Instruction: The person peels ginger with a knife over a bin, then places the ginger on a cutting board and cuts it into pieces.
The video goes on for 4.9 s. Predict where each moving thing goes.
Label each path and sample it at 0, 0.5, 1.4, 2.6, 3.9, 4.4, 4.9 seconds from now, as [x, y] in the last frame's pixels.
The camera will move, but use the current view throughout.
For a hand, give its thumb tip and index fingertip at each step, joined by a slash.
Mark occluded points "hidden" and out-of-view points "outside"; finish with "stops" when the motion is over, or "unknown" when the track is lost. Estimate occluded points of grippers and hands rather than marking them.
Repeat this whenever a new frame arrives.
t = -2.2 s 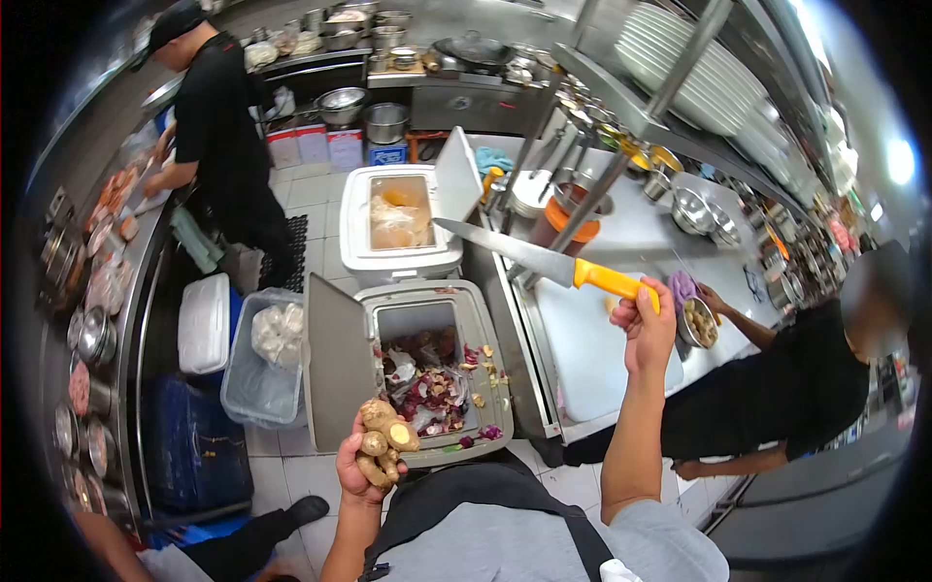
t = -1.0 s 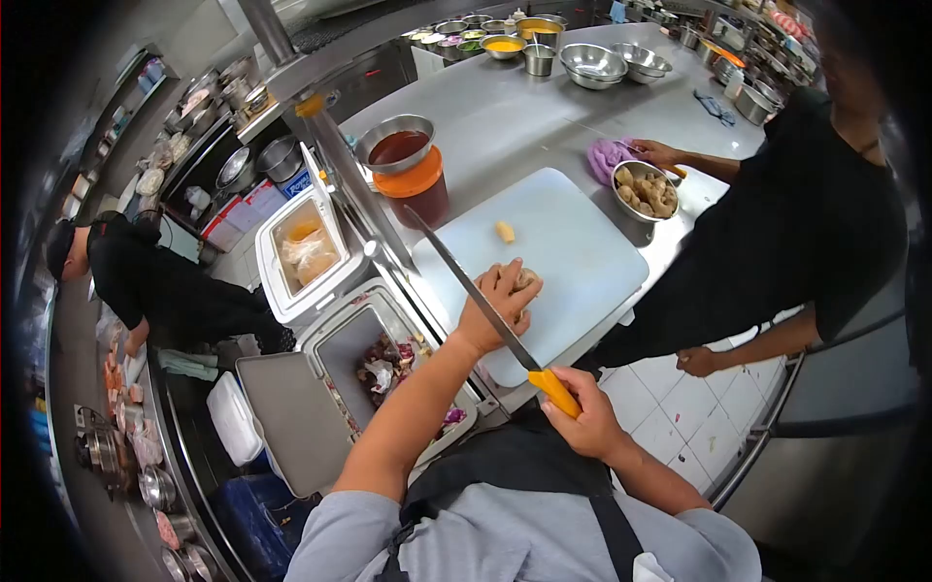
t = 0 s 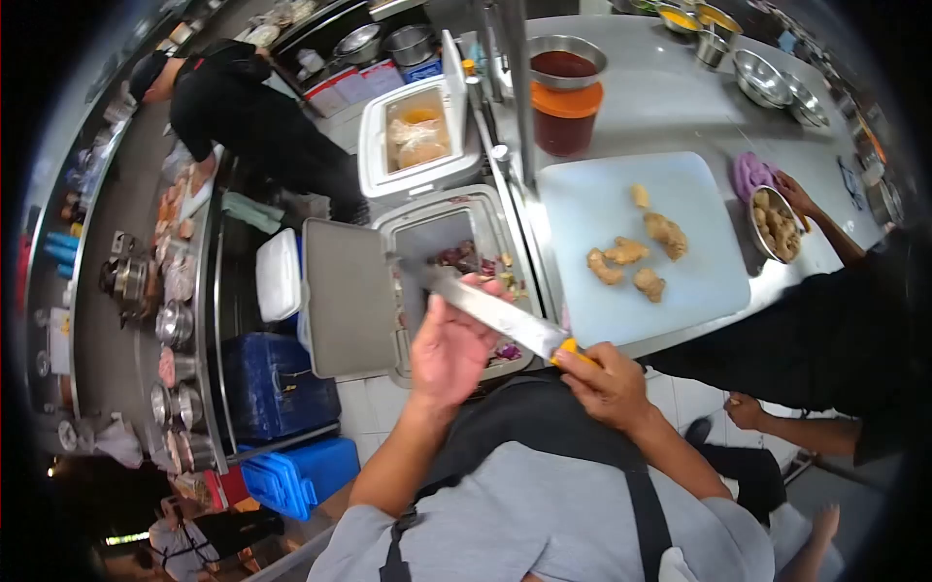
yellow-handled kitchen knife: [502, 316] [507, 332] [455, 281] [435, 289] [416, 299] [388, 343] [384, 335]
small stubby ginger piece: [650, 284] [650, 284] [464, 307] [425, 331] [437, 354] [391, 314] [405, 315]
left hand: [431, 298]/[474, 278] [558, 275]/[560, 266] [452, 275]/[468, 286] [410, 313]/[422, 310] [424, 337]/[427, 341] [375, 300]/[386, 302] [386, 306]/[393, 309]
right hand: [566, 380]/[559, 356] [569, 397]/[576, 369] [510, 343]/[509, 289] [445, 303]/[454, 295] [421, 312]/[433, 300] [404, 362]/[414, 318] [399, 354]/[410, 314]

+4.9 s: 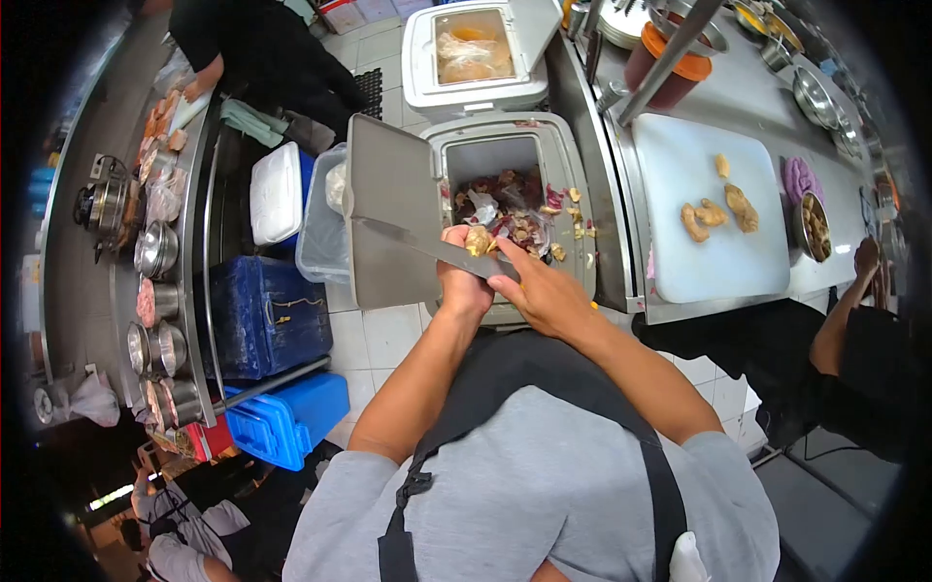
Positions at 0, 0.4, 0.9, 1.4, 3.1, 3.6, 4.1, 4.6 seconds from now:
yellow-handled kitchen knife: [473, 260] [469, 257] [481, 229] [491, 263] [481, 238] [492, 267] [477, 238] [480, 257]
small stubby ginger piece: [479, 240] [482, 247] [510, 275] [471, 244] [510, 289] [469, 244] [502, 280] [467, 235]
left hand: [461, 227]/[469, 231] [465, 235]/[477, 238] [501, 252]/[511, 260] [455, 237]/[471, 245] [495, 262]/[503, 275] [447, 234]/[460, 234] [485, 259]/[496, 259] [443, 226]/[465, 231]
right hand: [496, 285]/[506, 239] [494, 280]/[505, 245] [501, 254]/[519, 249] [512, 284]/[524, 244] [507, 259]/[517, 230] [527, 288]/[539, 249] [502, 258]/[512, 224] [501, 278]/[514, 229]

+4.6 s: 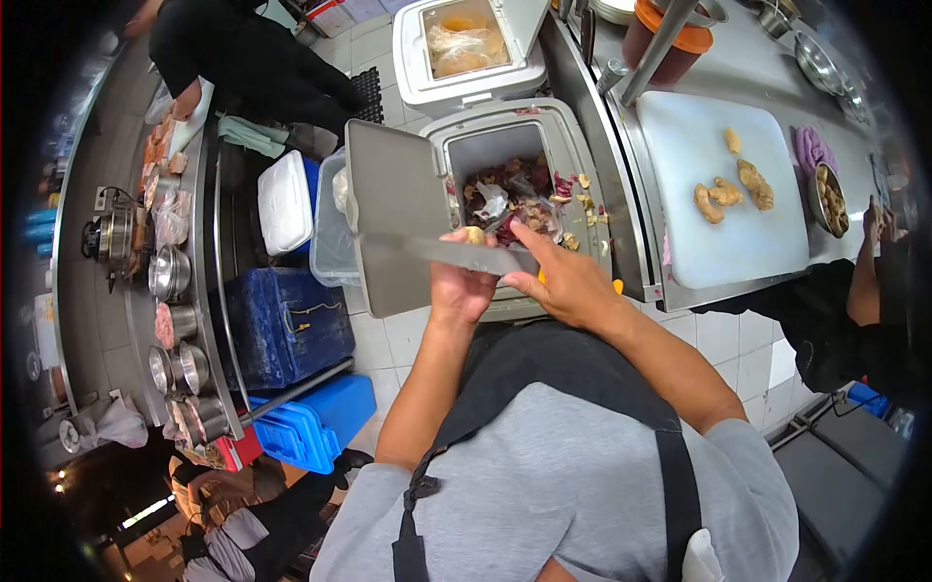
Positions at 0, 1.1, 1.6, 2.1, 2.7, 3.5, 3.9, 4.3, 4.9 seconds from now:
yellow-handled kitchen knife: [488, 259] [482, 257] [489, 264] [483, 262] [495, 208] [483, 237] [483, 248] [480, 255] [498, 207]
small stubby ginger piece: [473, 236] [492, 240] [474, 237] [474, 238] [504, 264] [504, 271] [491, 239] [487, 238] [517, 270]
left hand: [448, 228]/[471, 231] [473, 227]/[497, 235] [458, 221]/[480, 230] [456, 219]/[474, 228] [495, 238]/[509, 246] [490, 226]/[504, 232] [477, 223]/[489, 227] [476, 220]/[491, 225] [506, 239]/[524, 249]
right hand: [510, 279]/[520, 226] [508, 278]/[519, 228] [515, 288]/[525, 240] [509, 285]/[517, 239] [511, 236]/[521, 210] [508, 267]/[520, 218] [507, 272]/[518, 225] [508, 274]/[520, 227] [518, 226]/[531, 203]

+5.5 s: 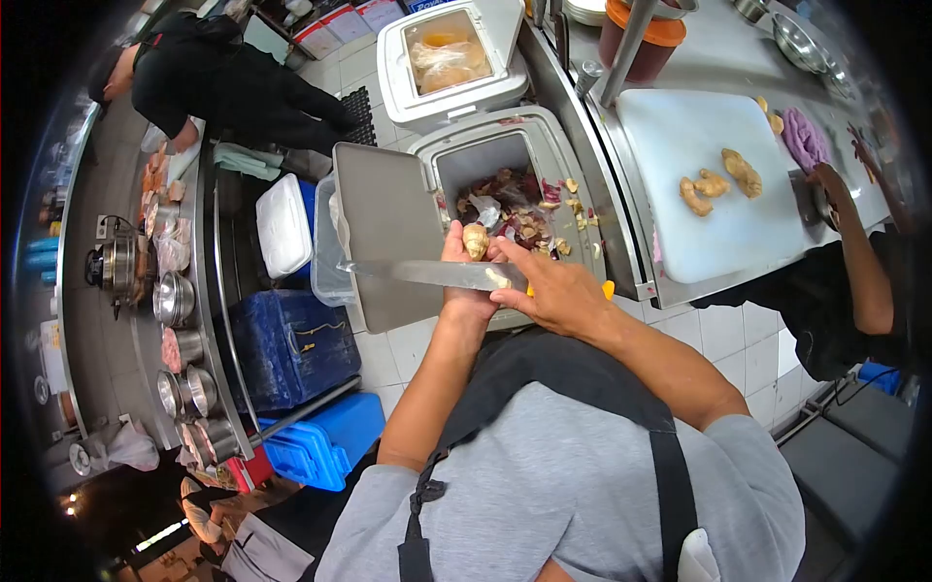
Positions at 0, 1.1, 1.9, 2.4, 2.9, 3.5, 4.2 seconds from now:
yellow-handled kitchen knife: [473, 275] [474, 265] [475, 239] [483, 250] [479, 262] [476, 271] [464, 274]
small stubby ginger piece: [475, 240] [457, 236] [488, 262] [463, 259] [455, 239] [460, 243] [462, 246]
left hand: [452, 222]/[480, 236] [431, 222]/[455, 230] [469, 232]/[488, 237] [448, 230]/[469, 235] [434, 234]/[459, 241] [438, 227]/[463, 233] [438, 221]/[463, 236]
right hand: [498, 298]/[507, 242] [498, 282]/[506, 237] [499, 261]/[505, 222] [509, 270]/[519, 224] [507, 286]/[517, 237] [503, 294]/[512, 236] [496, 298]/[503, 243]

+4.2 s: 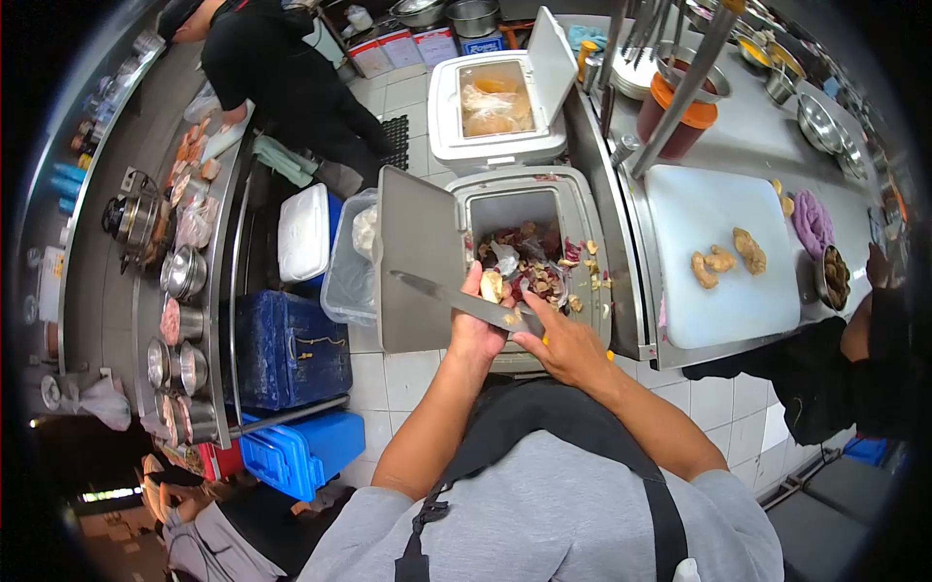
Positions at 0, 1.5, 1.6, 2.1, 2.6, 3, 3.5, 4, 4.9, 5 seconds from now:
yellow-handled kitchen knife: [489, 311] [499, 300] [503, 306] [502, 311] [510, 282] [504, 308] [491, 298] [527, 293] [581, 321] [582, 322]
small stubby ginger piece: [491, 285] [506, 285] [500, 286] [498, 290] [530, 329] [503, 293] [488, 301] [472, 311] [636, 236] [650, 230]
left hand: [472, 258]/[493, 277] [490, 270]/[510, 273] [486, 269]/[503, 280] [486, 277]/[499, 284] [522, 304]/[537, 312] [492, 284]/[495, 284] [476, 281]/[483, 285] [462, 290]/[468, 296] [709, 226]/[723, 203] [727, 241]/[740, 217]
right hand: [516, 337]/[529, 289] [522, 323]/[539, 279] [521, 330]/[540, 282] [526, 337]/[542, 290] [527, 304]/[544, 270] [521, 329]/[535, 288] [520, 317]/[532, 273] [548, 317]/[560, 290] [586, 345]/[587, 308] [583, 346]/[582, 310]

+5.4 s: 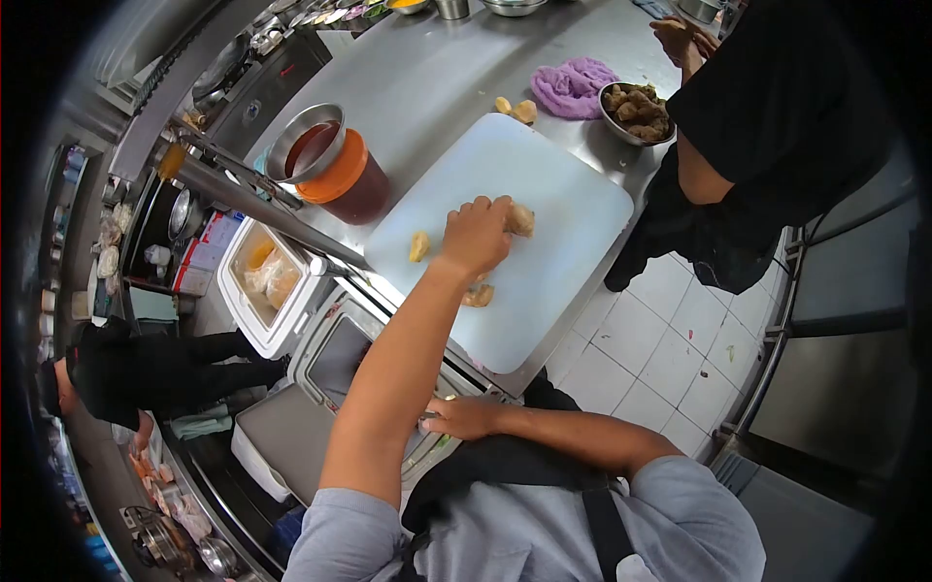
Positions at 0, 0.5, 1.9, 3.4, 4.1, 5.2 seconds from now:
yellow-handled kitchen knife: [422, 420] [405, 379] [511, 282] [330, 497] [316, 463] [337, 507]
medium knobby ginger piece: [482, 260] [482, 260] [450, 344] [316, 473] [365, 474] [341, 475]
left hand: [508, 239]/[506, 200] [334, 347]/[311, 327] [458, 370]/[444, 315] [295, 467]/[304, 462] [339, 460]/[348, 456] [324, 475]/[329, 469]
right hand: [427, 428]/[416, 408] [425, 407]/[414, 370] [499, 361]/[510, 308] [356, 501]/[324, 463] [335, 471]/[325, 437] [358, 512]/[333, 463]

